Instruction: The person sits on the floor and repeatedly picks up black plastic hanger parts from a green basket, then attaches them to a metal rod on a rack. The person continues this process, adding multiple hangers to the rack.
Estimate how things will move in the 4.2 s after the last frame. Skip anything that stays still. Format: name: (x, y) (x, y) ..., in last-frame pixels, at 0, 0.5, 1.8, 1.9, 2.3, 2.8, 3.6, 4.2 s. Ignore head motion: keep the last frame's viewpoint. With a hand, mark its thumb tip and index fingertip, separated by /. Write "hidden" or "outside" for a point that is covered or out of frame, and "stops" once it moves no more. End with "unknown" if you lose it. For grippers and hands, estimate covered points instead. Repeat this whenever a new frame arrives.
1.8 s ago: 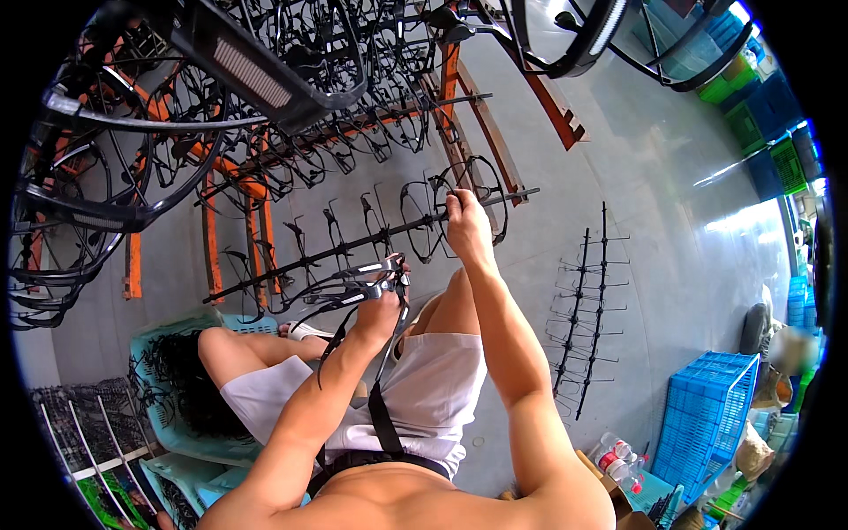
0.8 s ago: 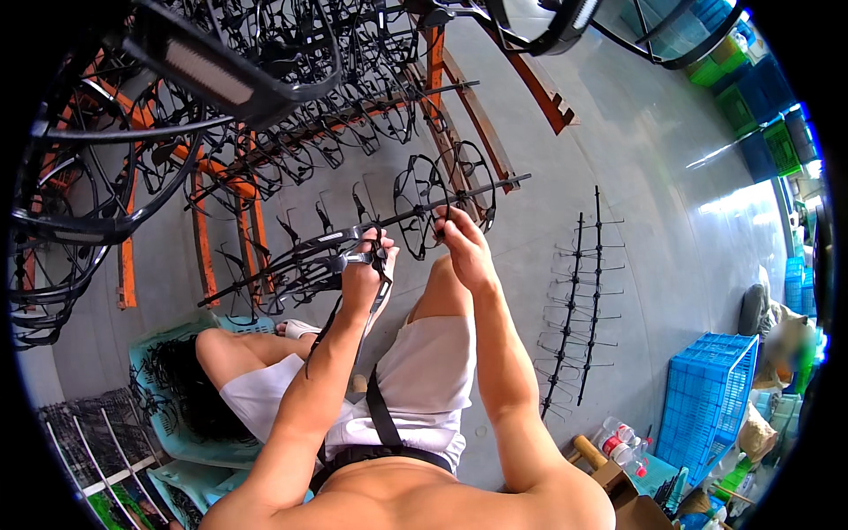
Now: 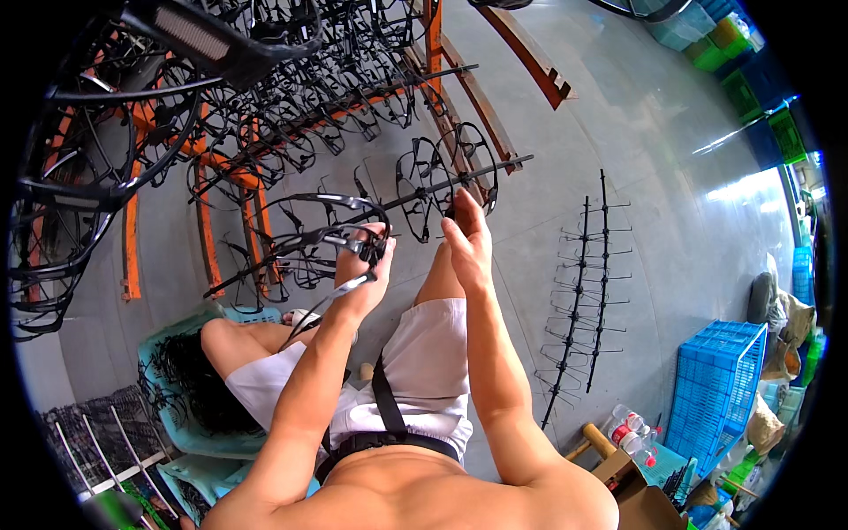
bunch of black glasses frames: (338, 245) (331, 298) (320, 314) (318, 314) (317, 310) (318, 304) (295, 308) (280, 330)
black glasses frame: hidden (360, 274) (382, 206) (381, 206) (379, 204) (380, 206) (370, 204) (370, 204)
left hand: (389, 242)/(384, 230) (375, 279)/(384, 259) (355, 269)/(351, 263) (355, 269)/(351, 263) (355, 267)/(350, 262) (350, 257)/(345, 253) (329, 269)/(339, 251) (313, 300)/(314, 294)
right hand: (449, 222)/(461, 194) (402, 276)/(390, 273) (401, 193)/(400, 188) (398, 189)/(396, 185) (396, 185)/(391, 179) (404, 221)/(404, 199) (359, 276)/(353, 256) (349, 297)/(347, 291)

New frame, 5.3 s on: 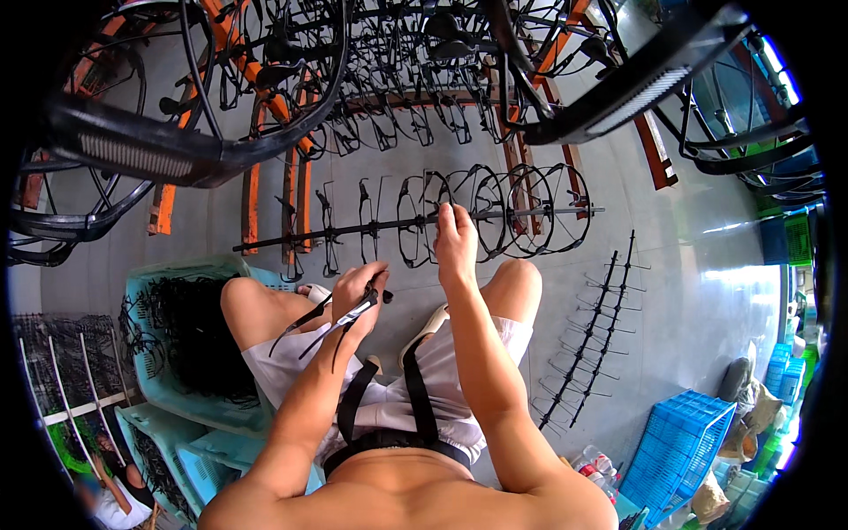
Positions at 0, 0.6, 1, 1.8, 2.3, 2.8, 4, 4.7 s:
bunch of black glasses frames: (338, 311) (341, 308) (343, 304) (340, 303) (336, 293) (331, 294) (322, 311) (325, 310)
left hand: (385, 273)/(384, 264) (383, 274)/(381, 261) (384, 268)/(381, 258) (385, 269)/(382, 261) (380, 255)/(379, 247) (378, 261)/(378, 250) (380, 267)/(378, 258) (380, 260)/(376, 250)
right hand: (445, 206)/(437, 213) (446, 197)/(436, 207) (449, 211)/(438, 221) (441, 197)/(432, 207) (441, 238)/(438, 221) (439, 248)/(447, 226) (401, 199)/(398, 198) (399, 258)/(401, 233)

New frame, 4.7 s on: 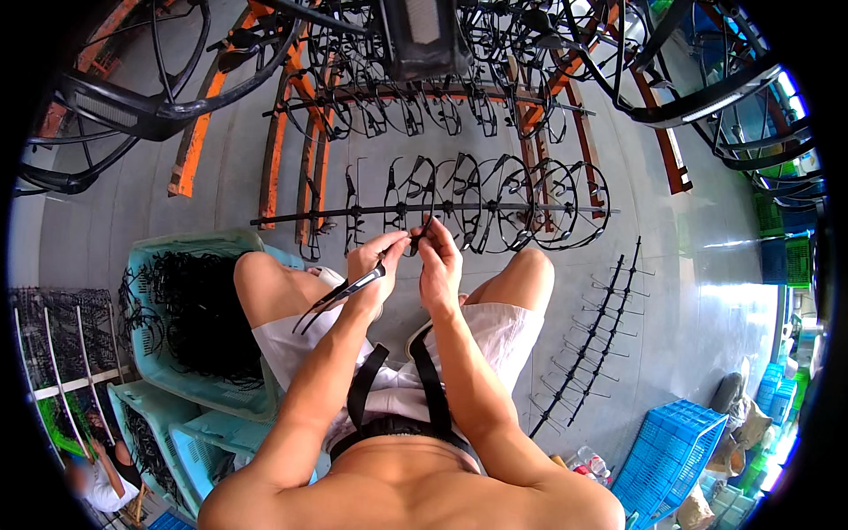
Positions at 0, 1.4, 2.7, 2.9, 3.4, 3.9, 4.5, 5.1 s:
black glasses frame: hidden hidden hidden hidden (240, 347) (207, 352) (356, 243) (333, 202)
left hand: (405, 241)/(402, 232) (362, 252)/(363, 243) (360, 248)/(360, 238) (270, 270)/(268, 263) (248, 347)/(237, 348) (207, 354)/(208, 353) (283, 281)/(281, 265) (323, 257)/(326, 253)
right hand: (423, 241)/(426, 218) (380, 186)/(375, 198) (383, 244)/(384, 219) (405, 245)/(405, 219) (312, 292)/(310, 280) (219, 346)/(221, 355) (360, 252)/(355, 241) (342, 189)/(346, 188)

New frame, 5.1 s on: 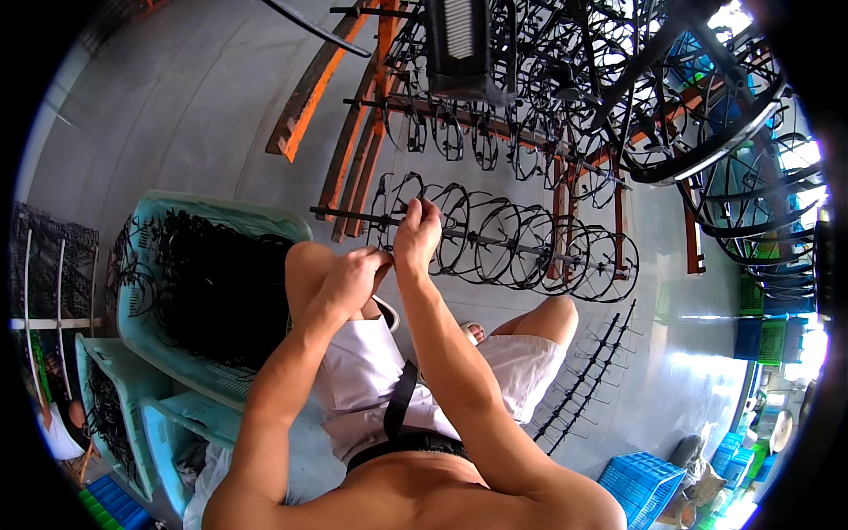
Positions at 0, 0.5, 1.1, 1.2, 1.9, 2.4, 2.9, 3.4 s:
black metal rod with hooks holding glasses frames: (477, 238) (477, 238) (477, 238) (477, 238) (483, 238) (481, 231) (491, 282) (454, 250)
left hand: (383, 264)/(386, 260) (382, 260)/(388, 253) (386, 252)/(388, 244) (388, 248)/(388, 240) (334, 219)/(332, 204) (319, 208)/(316, 201) (358, 224)/(356, 214) (335, 188)/(336, 179)
right hand: (415, 201)/(414, 201) (414, 200)/(411, 198) (409, 229)/(410, 217) (407, 241)/(409, 224) (527, 337)/(520, 320) (602, 270)/(603, 269) (580, 329)/(585, 332) (550, 303)/(556, 304)

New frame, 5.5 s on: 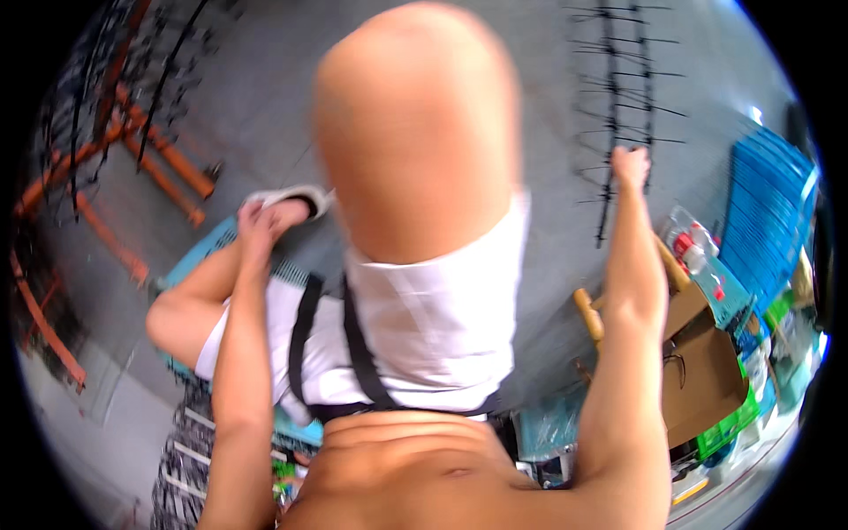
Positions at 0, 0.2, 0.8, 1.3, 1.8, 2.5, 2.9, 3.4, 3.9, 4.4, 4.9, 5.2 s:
black metal rod with wire hooks: (613, 93) (588, 51) (587, 75) (608, 82) (666, 89) (511, 512) (178, 123) (217, 81) (218, 87) (150, 178) stops
black metal rod with wire hooks: hidden (591, 82) (591, 92) (599, 104) (648, 68) (681, 201) hidden hidden hidden hidden hidden hidden
left hand: (264, 203)/(259, 200) (253, 226)/(250, 223) (240, 225)/(238, 221) (232, 219)/(230, 211) (201, 251)/(199, 232) (74, 175)/(96, 133) (126, 260)/(127, 253) (150, 241)/(163, 229) (211, 258)/(209, 245) (163, 325)/(157, 325) (260, 305)/(246, 286) (274, 313)/(258, 306)
right hand: (617, 144)/(632, 148) (587, 141)/(605, 146) (585, 221)/(596, 224) (600, 207)/(601, 218) (618, 236)/(612, 246) (736, 420)/(737, 425) unknown

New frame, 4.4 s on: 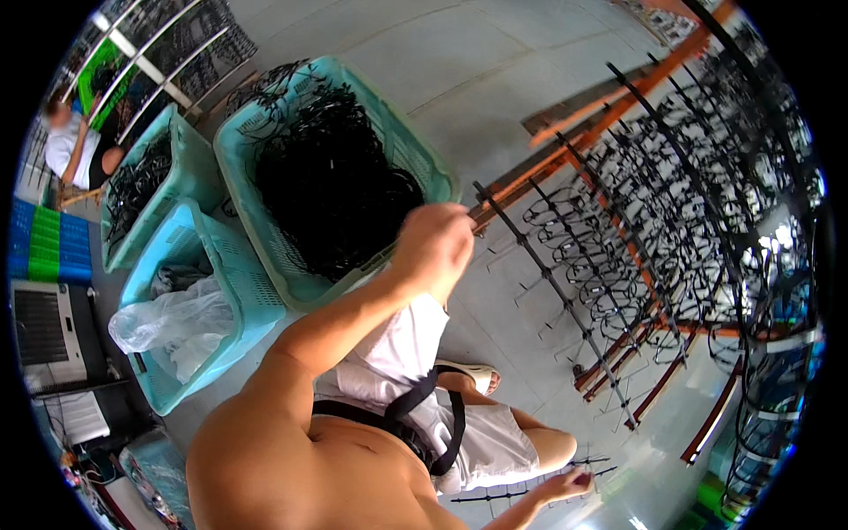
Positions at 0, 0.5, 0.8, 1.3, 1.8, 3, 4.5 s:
black glasses frame: hidden hidden (362, 259) (333, 232) (474, 280) (511, 243) (496, 244)
left hand: (466, 238)/(462, 218) (370, 262)/(381, 237) (361, 276)/(363, 250) (333, 241)/(336, 215) (448, 218)/(477, 200) (483, 261)/(482, 264) (352, 266)/(375, 249)
right hand: (584, 469)/(590, 473) (471, 351)/(483, 331) (405, 271)/(414, 248) (320, 251)/(327, 217) (492, 280)/(470, 265) (535, 223)/(527, 227) (499, 250)/(516, 233)

